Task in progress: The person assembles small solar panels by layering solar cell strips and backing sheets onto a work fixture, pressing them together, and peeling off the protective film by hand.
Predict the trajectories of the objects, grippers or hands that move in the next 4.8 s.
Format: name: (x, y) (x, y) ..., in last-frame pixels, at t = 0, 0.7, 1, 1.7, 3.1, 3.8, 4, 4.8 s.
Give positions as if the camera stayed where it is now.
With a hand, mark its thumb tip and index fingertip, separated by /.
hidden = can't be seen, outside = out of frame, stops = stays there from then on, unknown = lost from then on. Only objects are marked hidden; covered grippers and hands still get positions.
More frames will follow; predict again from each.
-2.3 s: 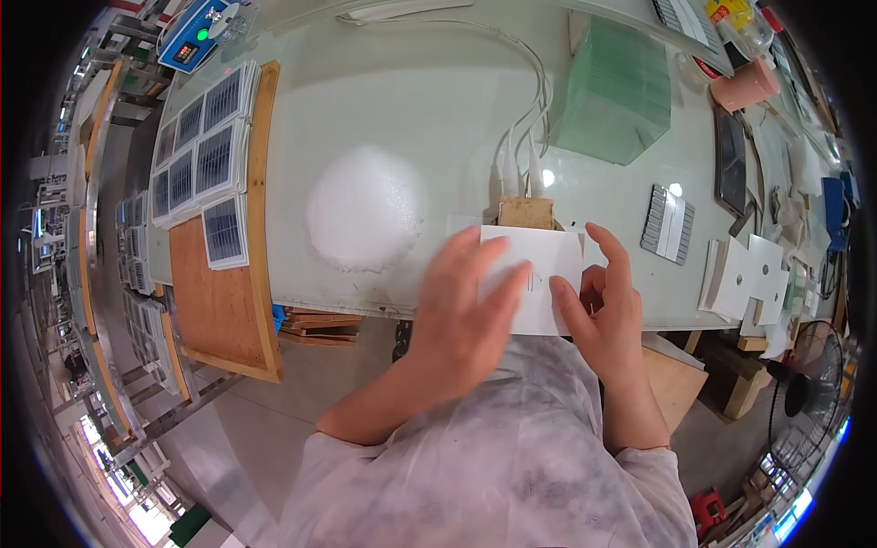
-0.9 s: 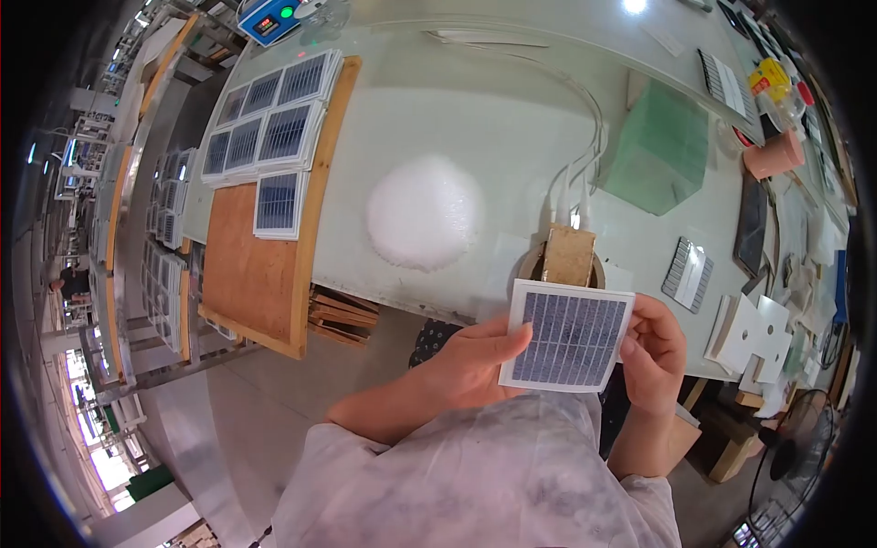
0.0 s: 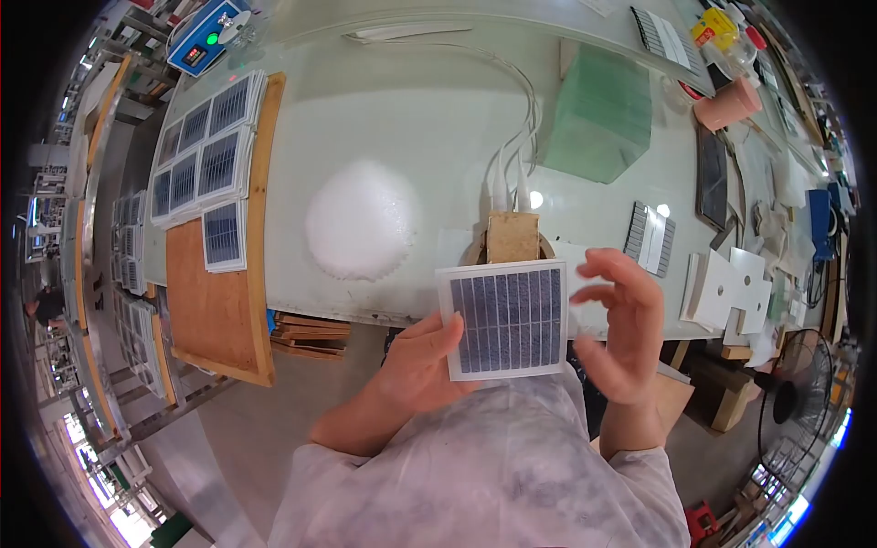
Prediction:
white backing sheet with hole: (507, 321) (515, 326) (518, 325) (493, 307) (524, 318) stops
blue solar cell: (507, 322) (517, 327) (520, 325) (491, 302) (524, 319) stops
translucent film sheet: (503, 322) (513, 327) (517, 329) (544, 343) hidden hidden hidden hidden
left hand: (450, 314)/(505, 292) (448, 291)/(515, 283) (454, 302)/(510, 294) (442, 328)/(489, 284) (467, 294)/(521, 283) (464, 294)/(522, 283) unknown
right hand: (576, 332)/(607, 260) (553, 382)/(581, 246) (551, 385)/(602, 241) (573, 399)/(646, 247) (582, 332)/(585, 247) (583, 324)/(582, 252) (583, 325)/(583, 248) (587, 333)/(580, 267)

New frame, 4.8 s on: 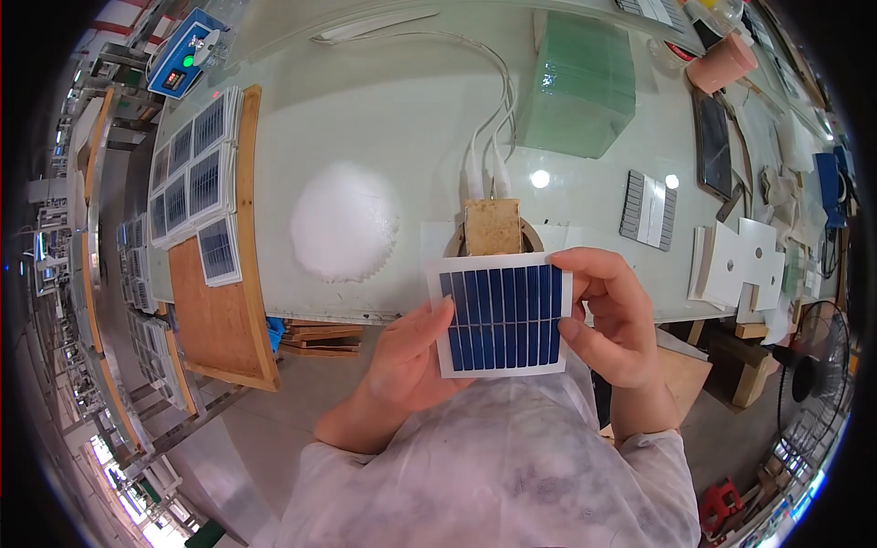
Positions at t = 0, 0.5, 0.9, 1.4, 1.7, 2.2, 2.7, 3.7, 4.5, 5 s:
white backing sheet with hole: (502, 316) (502, 316) (503, 317) (502, 313) (494, 304) (488, 299) (490, 299) hidden (505, 302) (512, 300)
blue solar cell: (503, 319) (503, 319) (504, 320) (502, 315) (492, 306) (489, 302) (491, 301) (496, 311) (517, 314) (523, 315)
right hand: (573, 326)/(559, 255) (571, 321)/(558, 254) (569, 322)/(559, 257) (575, 316)/(565, 246) (573, 310)/(575, 273) (553, 331)/(558, 288) (553, 328)/(559, 290) (562, 301)/(562, 295) (576, 299)/(575, 298) (596, 293)/(574, 297)

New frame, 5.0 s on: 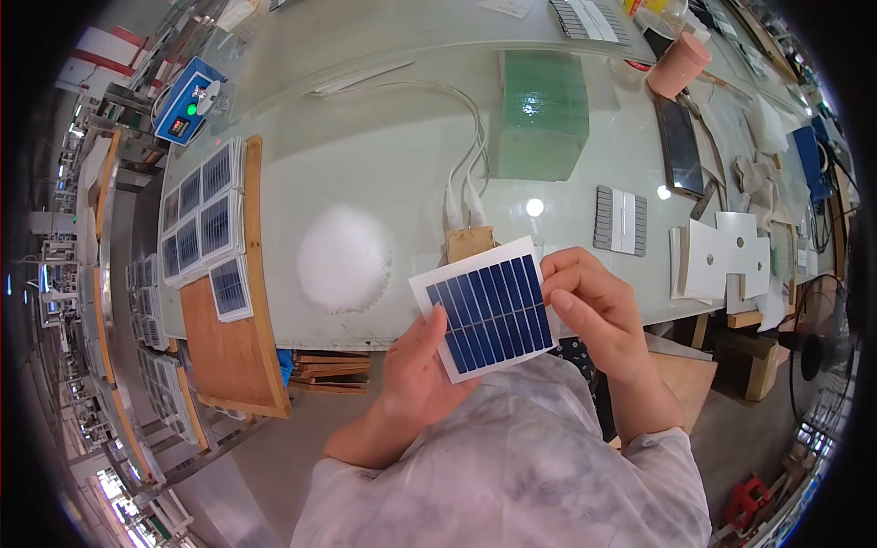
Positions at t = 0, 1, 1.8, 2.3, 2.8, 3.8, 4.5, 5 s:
white backing sheet with hole: (488, 310) (548, 282) (650, 362) (668, 315) (665, 312) (682, 313) (363, 321) (357, 279)
blue solar cell: (491, 315) (609, 263) (806, 278) (807, 270) (797, 261) stops
left hand: (426, 300)/(485, 279) (507, 270)/(541, 239) (649, 333)/(648, 319) (665, 305)/(660, 296) (660, 304)/(653, 296) (660, 311)/(657, 303) (331, 327)/(338, 297) (333, 284)/(337, 260)
right hand: (560, 295)/(543, 301) (705, 288)/(704, 287) (826, 297)/(821, 299) (825, 273)/(823, 277) (815, 259)/(815, 263) (795, 258)/(795, 260) (570, 343)/(577, 269) (572, 335)/(602, 259)

